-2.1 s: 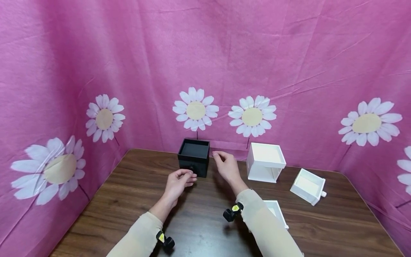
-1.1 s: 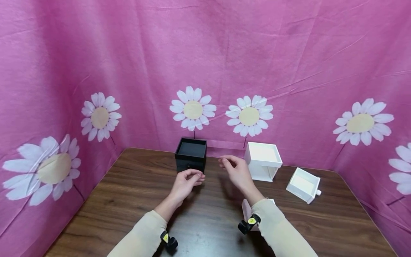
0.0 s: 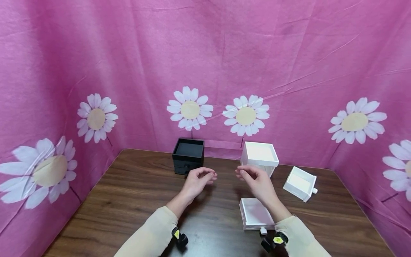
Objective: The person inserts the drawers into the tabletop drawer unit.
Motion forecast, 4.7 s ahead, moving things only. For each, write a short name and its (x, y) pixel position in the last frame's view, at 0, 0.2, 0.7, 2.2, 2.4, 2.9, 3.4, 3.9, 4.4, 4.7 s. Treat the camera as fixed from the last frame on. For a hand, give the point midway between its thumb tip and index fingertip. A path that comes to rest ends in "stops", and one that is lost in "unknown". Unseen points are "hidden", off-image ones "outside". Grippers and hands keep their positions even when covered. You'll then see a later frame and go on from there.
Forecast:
left hand: (218, 175) (220, 174) (223, 172) (234, 166) (235, 165) (240, 165) (243, 163) (246, 161) (248, 156) (251, 153)
right hand: (243, 171) (247, 174) (256, 178) (277, 194) (278, 196) (283, 204) (289, 212) (290, 223) (285, 231) (283, 234)

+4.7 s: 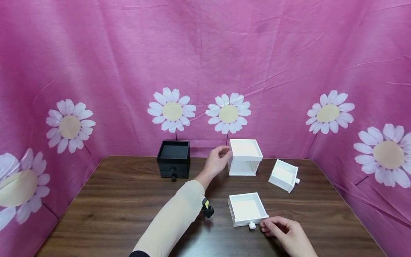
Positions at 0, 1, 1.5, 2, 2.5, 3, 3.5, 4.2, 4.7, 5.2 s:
white drawer with knob: (247, 209) (247, 209) (247, 209) (247, 209) (247, 207) (246, 206) (248, 201) (250, 191) (249, 186) (248, 182)
right hand: (271, 226) (263, 229) (259, 230) (256, 230) (256, 228) (259, 224) (258, 217) (259, 207) (258, 201) (255, 197)

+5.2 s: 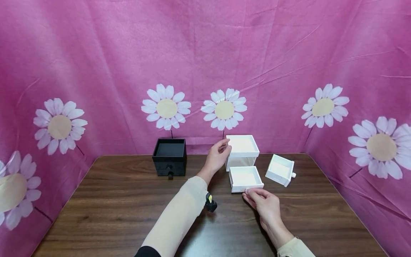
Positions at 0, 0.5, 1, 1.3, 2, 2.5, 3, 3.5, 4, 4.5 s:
white drawer with knob: (245, 178) (245, 176) (245, 175) (244, 174) (243, 171) (242, 170) stops
right hand: (253, 193) (252, 191) (252, 188) (251, 188) (248, 184) (248, 182) (248, 180) (248, 180) (247, 178) (247, 176)

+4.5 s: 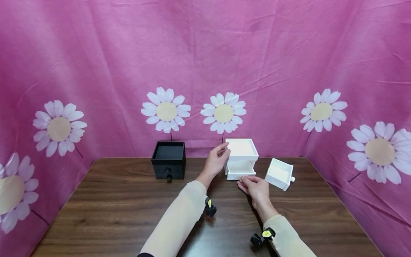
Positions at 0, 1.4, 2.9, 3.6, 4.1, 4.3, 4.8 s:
right hand: (246, 180) (245, 174) (251, 178) (256, 180) (261, 181) (263, 182) (268, 182)

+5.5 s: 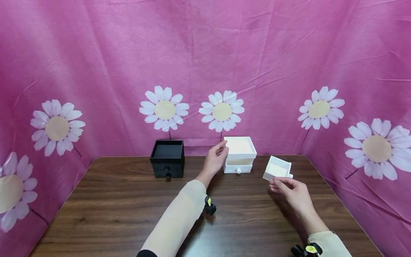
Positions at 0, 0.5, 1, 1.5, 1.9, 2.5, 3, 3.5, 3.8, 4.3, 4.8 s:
right hand: (278, 182) (286, 180) (295, 180) (300, 181) (301, 182) (302, 181) (301, 180) (301, 178) (298, 178) (296, 177) (293, 179)

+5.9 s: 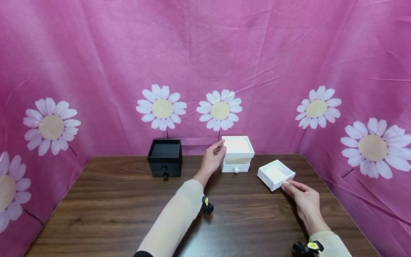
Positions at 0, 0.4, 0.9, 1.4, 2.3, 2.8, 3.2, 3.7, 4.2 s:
white drawer with knob: (276, 175) (274, 175) (272, 175) (268, 176) (264, 177) (260, 176) (256, 176) (251, 175) (246, 174)
right hand: (291, 183) (289, 184) (286, 185) (281, 187) (273, 188) (269, 188) (264, 188) (259, 188) (254, 187)

